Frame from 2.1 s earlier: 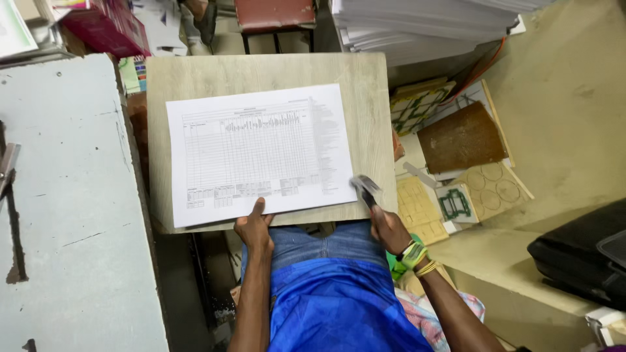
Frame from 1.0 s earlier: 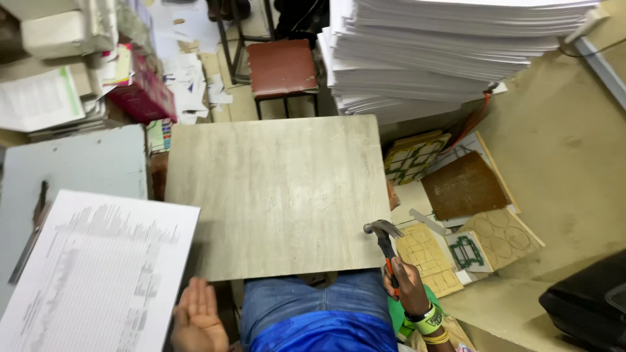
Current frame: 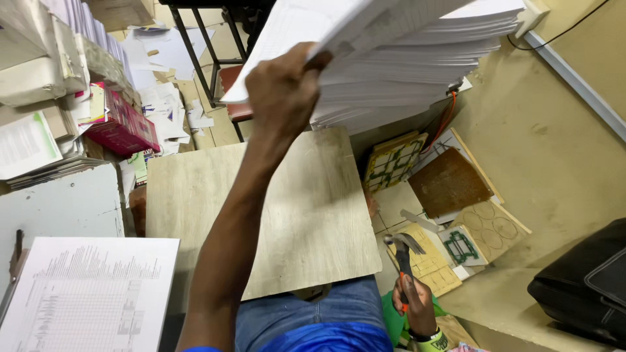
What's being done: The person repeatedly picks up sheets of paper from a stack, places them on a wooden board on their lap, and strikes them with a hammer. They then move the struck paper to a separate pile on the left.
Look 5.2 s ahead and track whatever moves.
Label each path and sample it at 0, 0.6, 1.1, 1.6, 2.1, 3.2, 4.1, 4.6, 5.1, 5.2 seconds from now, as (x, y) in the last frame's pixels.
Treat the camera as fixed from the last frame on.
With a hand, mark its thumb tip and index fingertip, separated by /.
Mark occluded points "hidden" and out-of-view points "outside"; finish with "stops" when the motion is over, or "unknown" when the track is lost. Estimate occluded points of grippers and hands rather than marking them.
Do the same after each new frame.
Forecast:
claw hammer with orange and black handle: (405, 267) (404, 274) (372, 258) (373, 246) (372, 238) (365, 214) (356, 174) (373, 157) (383, 125) (348, 160)
set of printed paper forms: (342, 29) (268, 223) (266, 205) (266, 207) (266, 208) (266, 206) (270, 205) stops
left hand: (317, 56)/(320, 64) (295, 267)/(290, 264) (237, 245)/(234, 247) (258, 251)/(249, 252) (258, 252)/(250, 253) (257, 254)/(249, 256) (258, 248)/(248, 249) stops
right hand: (405, 275)/(402, 297) (402, 285)/(399, 306) (377, 269)/(362, 276) (365, 256)/(368, 257) (377, 248)/(381, 266) (372, 220)/(377, 235) (361, 182)/(366, 188) (378, 169)/(368, 189) (357, 148)/(350, 166) (346, 166)/(354, 185)

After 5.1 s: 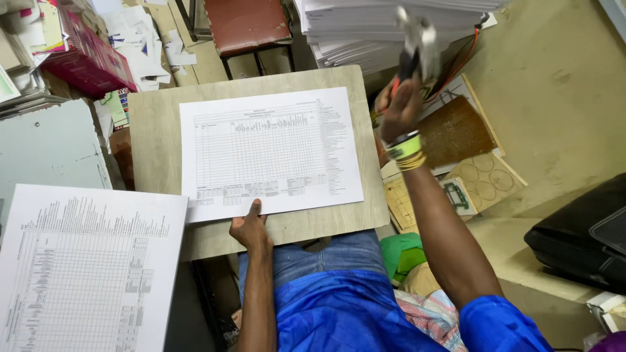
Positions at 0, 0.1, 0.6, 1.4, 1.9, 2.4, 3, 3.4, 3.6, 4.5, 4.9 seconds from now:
claw hammer with orange and black handle: (409, 61) (360, 104) (359, 96) (363, 97) (383, 88) (374, 140) (410, 185) (405, 202) (406, 204) (375, 205) (374, 204)
set of printed paper forms: (270, 154) (271, 150) (269, 152) (267, 154) (271, 153) (270, 152) (269, 152) (278, 133) (214, 101) (79, 266) (65, 265)
left hand: (260, 201)/(249, 202) (260, 200)/(250, 201) (257, 202)/(246, 203) (258, 199)/(248, 201) (259, 203)/(251, 205) (259, 198)/(248, 200) (258, 203)/(247, 205) (260, 166)/(252, 168) (232, 161)/(223, 157) (156, 294)/(168, 280) (112, 277)/(117, 259)
right hand: (376, 89)/(365, 111) (359, 111)/(364, 133) (367, 97)/(366, 122) (374, 96)/(375, 127) (393, 89)/(384, 117) (383, 145)/(380, 169) (412, 199)/(394, 211) (413, 209)/(400, 226) (413, 212)/(399, 225) (380, 210)/(370, 228) (378, 211)/(370, 226)

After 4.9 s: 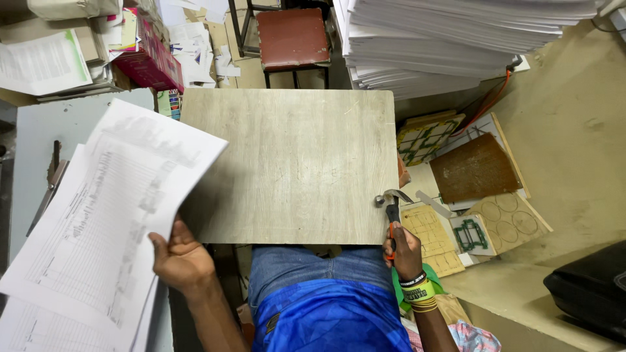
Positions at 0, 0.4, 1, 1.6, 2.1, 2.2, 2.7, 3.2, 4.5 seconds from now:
claw hammer with orange and black handle: (393, 216) (390, 216) (390, 219) (408, 220) (429, 231) (431, 230) (430, 234) (423, 223) (420, 226)
set of printed paper forms: (112, 217) (120, 220) (92, 246) (99, 227) stops
set of printed paper forms: hidden hidden hidden hidden outside outside outside (268, 181) (272, 168)
left hand: (148, 236)/(154, 222) (177, 219)/(181, 211) (145, 233)/(150, 232) (370, 108)/(368, 102) outside outside (286, 75)/(282, 102) (293, 208)/(292, 202) (262, 216)/(249, 218)
right hand: (396, 223)/(387, 237) (392, 224)/(384, 239) (390, 228)/(385, 243) (406, 232)/(404, 250) (424, 242)/(421, 262) (427, 241)/(423, 261) (427, 247)/(422, 263) (420, 235)/(415, 252) (404, 210)/(394, 229)

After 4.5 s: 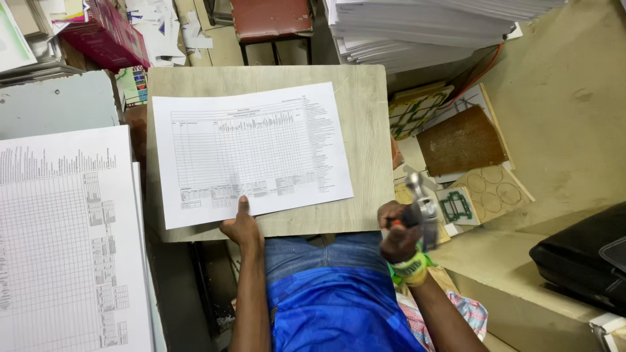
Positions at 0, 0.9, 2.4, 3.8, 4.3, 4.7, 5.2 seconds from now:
claw hammer with orange and black handle: (413, 211) (395, 164) (389, 50) (348, 122) (367, 119) (378, 139) (393, 104)
left hand: (246, 205)/(233, 208) (248, 202)/(235, 202) (244, 199)/(247, 207) (247, 195)/(248, 204) (247, 196)/(244, 202) (245, 194)/(248, 209) (245, 196)/(241, 200)
right hand: (396, 196)/(386, 215) (374, 173)/(371, 171) (393, 73)/(370, 99) (359, 132)/(358, 151) (376, 129)/(367, 154) (387, 161)/(381, 183) (405, 122)/(384, 151)

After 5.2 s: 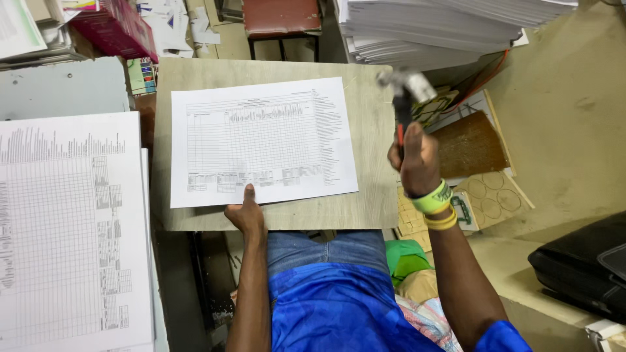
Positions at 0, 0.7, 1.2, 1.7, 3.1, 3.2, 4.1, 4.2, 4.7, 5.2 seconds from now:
claw hammer with orange and black handle: (403, 108) (401, 134) (389, 163) (429, 190) (442, 214) (441, 210) (367, 184) (394, 177) (362, 185) (379, 171)
set of printed paper forms: (263, 142) (229, 126) (50, 265) (61, 236) stops
set of printed paper forms: hidden hidden hidden outside (260, 155) (259, 155) (251, 150) (255, 142) (251, 142) (265, 141)
left hand: (250, 193)/(246, 197) (217, 186)/(199, 172) (118, 292)/(117, 306) (463, 44)/(469, 14) (287, 189)/(284, 193) (287, 192)/(285, 191) (256, 194)/(245, 202) (255, 194)/(247, 201) (249, 196)/(247, 204) (249, 197)/(249, 206)
right hand: (415, 125)/(392, 153) (409, 140)/(392, 161) (399, 174)/(387, 193) (433, 206)/(415, 222) (446, 227)/(429, 239) (444, 224)/(428, 237) (377, 195)/(371, 212) (395, 202)/(379, 210) (380, 203)/(372, 209) (384, 182)/(376, 207)

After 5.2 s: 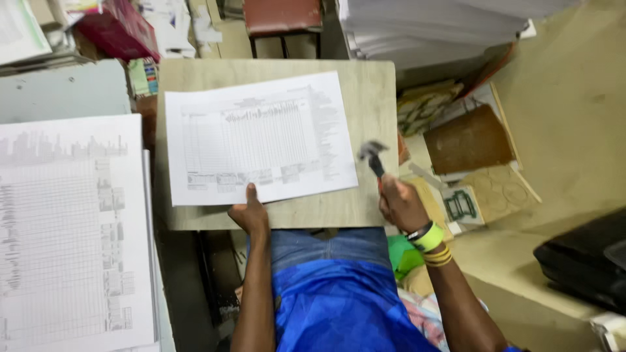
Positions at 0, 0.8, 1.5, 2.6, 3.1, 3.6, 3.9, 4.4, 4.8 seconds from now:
claw hammer with orange and black handle: (377, 166) (356, 160) (362, 185) (392, 150) (360, 138) (351, 110) (359, 104) (356, 102) (357, 109)
set of printed paper forms: (261, 140) (254, 149) (252, 142) (260, 160) (258, 161) (260, 161) (262, 155) (264, 157) (258, 157)
left hand: (247, 196)/(248, 206) (249, 198)/(247, 204) (247, 197)/(248, 206) (250, 202)/(257, 227) (252, 205)/(256, 220) (253, 200)/(255, 215) (252, 201)/(255, 219) (252, 200)/(257, 217) (250, 200)/(253, 212)
right hand: (382, 178)/(375, 203) (368, 169)/(364, 189) (376, 198)/(370, 213) (374, 150)/(365, 169) (377, 136)/(372, 162) (362, 111)/(358, 133) (370, 118)/(368, 136) (360, 103)/(360, 130) (371, 111)/(372, 140)

